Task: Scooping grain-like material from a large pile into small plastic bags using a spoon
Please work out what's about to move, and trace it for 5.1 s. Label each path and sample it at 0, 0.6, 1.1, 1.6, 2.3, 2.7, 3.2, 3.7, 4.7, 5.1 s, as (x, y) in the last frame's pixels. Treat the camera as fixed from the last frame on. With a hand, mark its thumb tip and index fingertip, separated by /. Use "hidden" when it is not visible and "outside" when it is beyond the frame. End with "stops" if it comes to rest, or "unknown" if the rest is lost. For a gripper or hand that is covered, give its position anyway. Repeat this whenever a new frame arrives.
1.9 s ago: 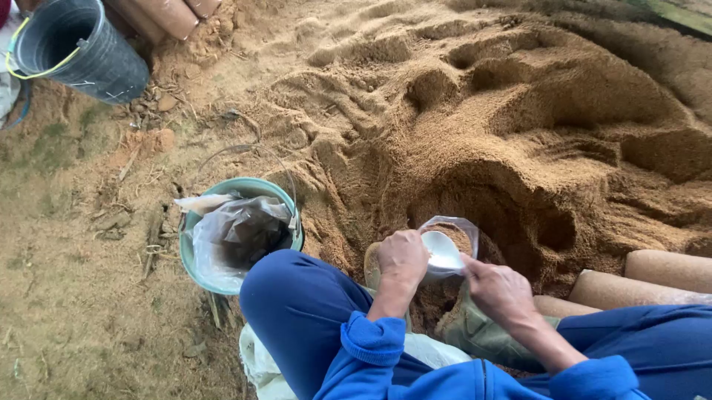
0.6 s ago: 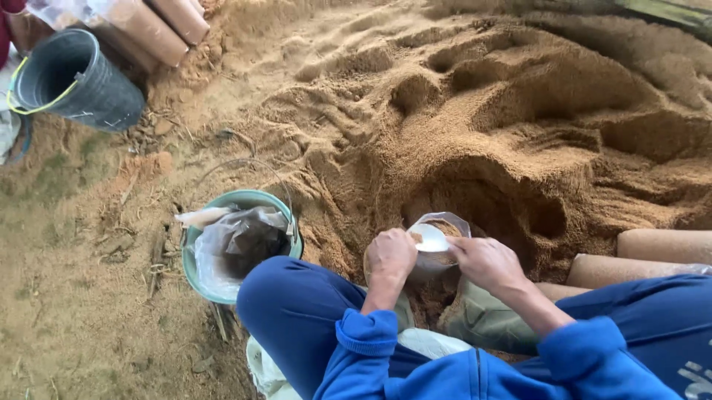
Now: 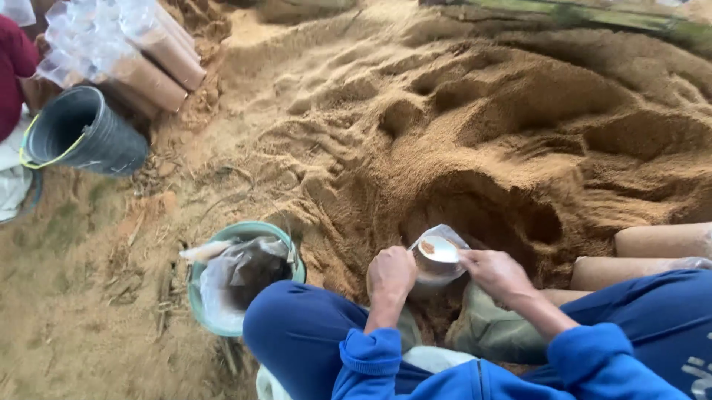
white plastic spoon: (443, 251) (446, 247) (445, 257) (450, 265) (447, 279) (436, 272) (444, 259) (453, 279) (457, 269) (454, 261)
clear plastic bag of grain: (438, 258) (440, 261) (445, 264) (454, 274) (438, 267) (442, 270) (442, 266) (442, 267) (447, 270) (446, 265)
left hand: (406, 253)/(401, 265) (408, 258)/(404, 267) (416, 252)/(410, 261) (426, 273)/(426, 278) (409, 268)/(410, 277) (416, 272)/(415, 282) (416, 268)/(417, 276) (413, 264)/(416, 274) (418, 270)/(419, 279) (418, 268)/(421, 277)
right hand: (461, 256)/(460, 260) (464, 251)/(465, 248) (472, 280)/(472, 279) (470, 285)/(472, 286) (463, 286)/(468, 290) (458, 278)/(445, 273) (466, 270)/(468, 282) (471, 279)/(477, 301) (476, 271)/(477, 284) (472, 263)/(475, 276)

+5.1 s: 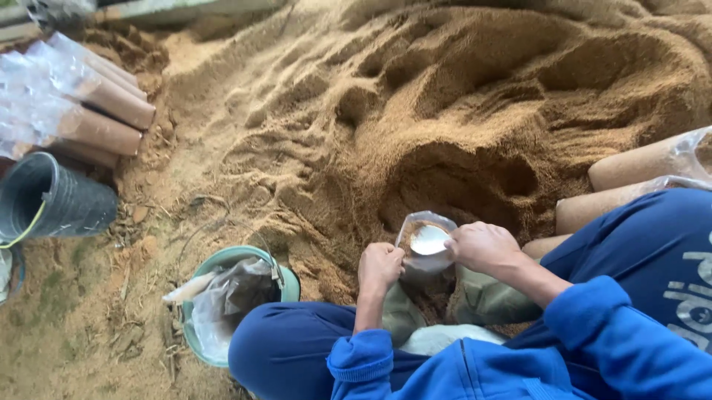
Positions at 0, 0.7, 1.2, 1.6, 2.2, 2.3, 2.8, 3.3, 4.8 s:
white plastic spoon: (432, 240) (433, 258) (435, 244) (419, 250) (436, 233) (433, 228) (413, 223) (502, 109) outside
clear plastic bag of grain: (426, 246) (423, 251) (428, 251) (427, 248) (429, 259) (430, 260) (430, 261) (508, 177) outside
left hand: (399, 256)/(405, 264) (395, 259)/(398, 266) (398, 263)/(400, 271) (400, 262)/(402, 271) (396, 259)/(397, 270) (400, 259)/(397, 269) (403, 254)/(394, 257) (460, 170)/(453, 193) outside
right hand: (449, 238)/(457, 250) (454, 258)/(456, 263) (457, 247)/(461, 257) (434, 247)/(445, 260) (456, 247)/(463, 236) (455, 250)/(461, 232) (453, 237)/(450, 238) (550, 135)/(562, 147) outside

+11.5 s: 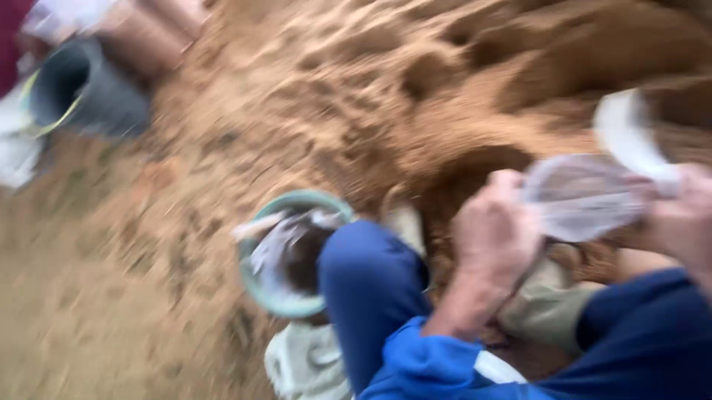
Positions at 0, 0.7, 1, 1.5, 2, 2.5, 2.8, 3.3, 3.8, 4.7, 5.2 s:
white plastic spoon: (632, 139) (511, 205) (513, 203) (554, 180) (559, 186) (536, 187) (541, 189) (536, 186) (547, 188) (456, 282) (477, 259)
clear plastic bag: (581, 198) (533, 249) (557, 230) (557, 247) (552, 248) (525, 238) (524, 237) (523, 242) (523, 246) (433, 179) (457, 182)
left hand: (527, 212)/(519, 187) (533, 258)/(525, 249) (532, 250)/(530, 242) (540, 225)/(540, 234) (519, 217)/(512, 218) (496, 214)/(494, 213) (489, 212)/(492, 211) (492, 226)/(490, 214) (497, 225)/(498, 200) (402, 180)/(388, 156) (420, 181)/(404, 159)
right hand: (669, 181)/(653, 171) (542, 241)/(549, 246) (538, 234)/(549, 248) (595, 219)/(582, 220) (577, 218)/(578, 208) (551, 222)/(546, 203) (558, 228)/(556, 209) (564, 224)/(561, 220) (559, 211)/(562, 217) (473, 290)/(469, 302) (470, 233)/(469, 235)

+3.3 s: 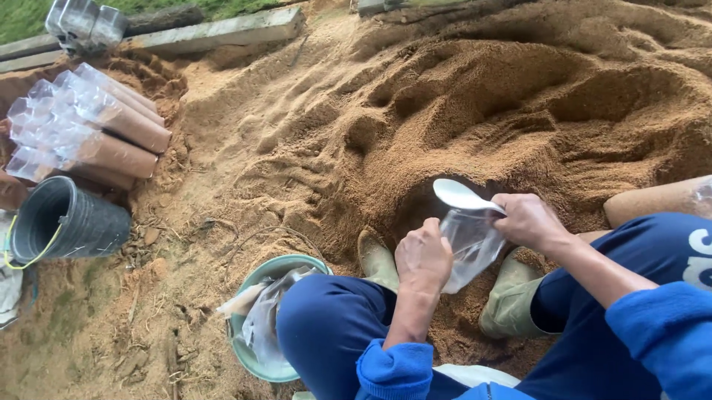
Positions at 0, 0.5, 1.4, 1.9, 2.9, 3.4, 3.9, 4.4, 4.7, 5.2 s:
white plastic spoon: (464, 198) (472, 197) (445, 304) (453, 276) (477, 189) (436, 230) (444, 227) (459, 211) (475, 208) (471, 250)
clear plastic bag: (469, 247) (468, 249) (374, 213) (396, 211) (440, 227) (440, 229) (444, 239) (433, 236) (432, 231) (428, 230)
left hand: (439, 240)/(436, 230) (438, 238)/(434, 217) (347, 220)/(334, 204) (365, 218)/(349, 204) (413, 225)/(407, 215) (415, 231)/(408, 221) (419, 240)/(419, 235) (405, 235)/(405, 241) (404, 230)/(402, 240) (399, 227)/(398, 228)
right hand: (495, 222)/(493, 220) (485, 213)/(494, 217) (462, 308)/(463, 321) (442, 254)/(443, 257) (508, 206)/(506, 217) (470, 233)/(458, 234) (471, 234)/(464, 238) (498, 214)/(487, 213) (494, 222)/(492, 222) (478, 270)/(481, 270)

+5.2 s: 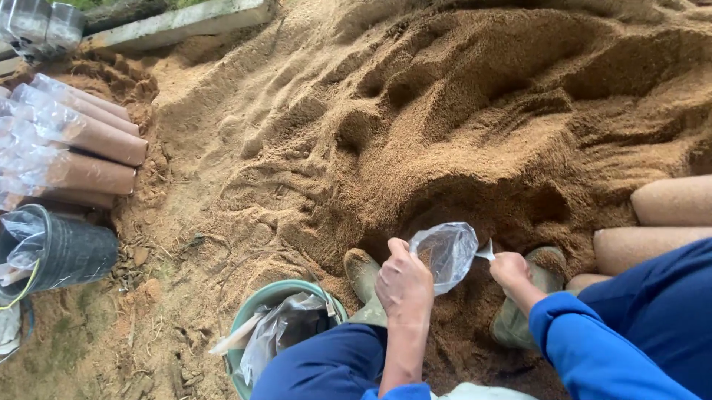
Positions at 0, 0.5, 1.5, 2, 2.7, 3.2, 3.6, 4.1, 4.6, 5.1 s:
white plastic spoon: (485, 251) (485, 233) (461, 232) (453, 271) (454, 272) (453, 268) (474, 227) (512, 214) (518, 222) (501, 229)
clear plastic bag: (443, 256) (449, 254) (446, 249) (446, 262) (456, 268) (457, 269) (451, 262) (462, 263) (476, 260) (470, 261)
left hand: (409, 255)/(407, 254) (412, 246)/(414, 253) (418, 232)/(420, 241) (420, 238)/(418, 243) (420, 261)/(419, 269) (415, 261)/(410, 265) (418, 255)/(417, 262) (416, 257)/(413, 261) (428, 261)/(437, 260) (438, 255)/(449, 243)
right hand: (494, 273)/(497, 271) (492, 247)/(493, 237) (490, 256)/(491, 257) (476, 283)/(476, 267) (486, 278)/(485, 271) (496, 270)/(483, 265) (518, 209)/(527, 224) (532, 236)/(531, 243) (529, 231)/(529, 234) (503, 234)/(498, 231)

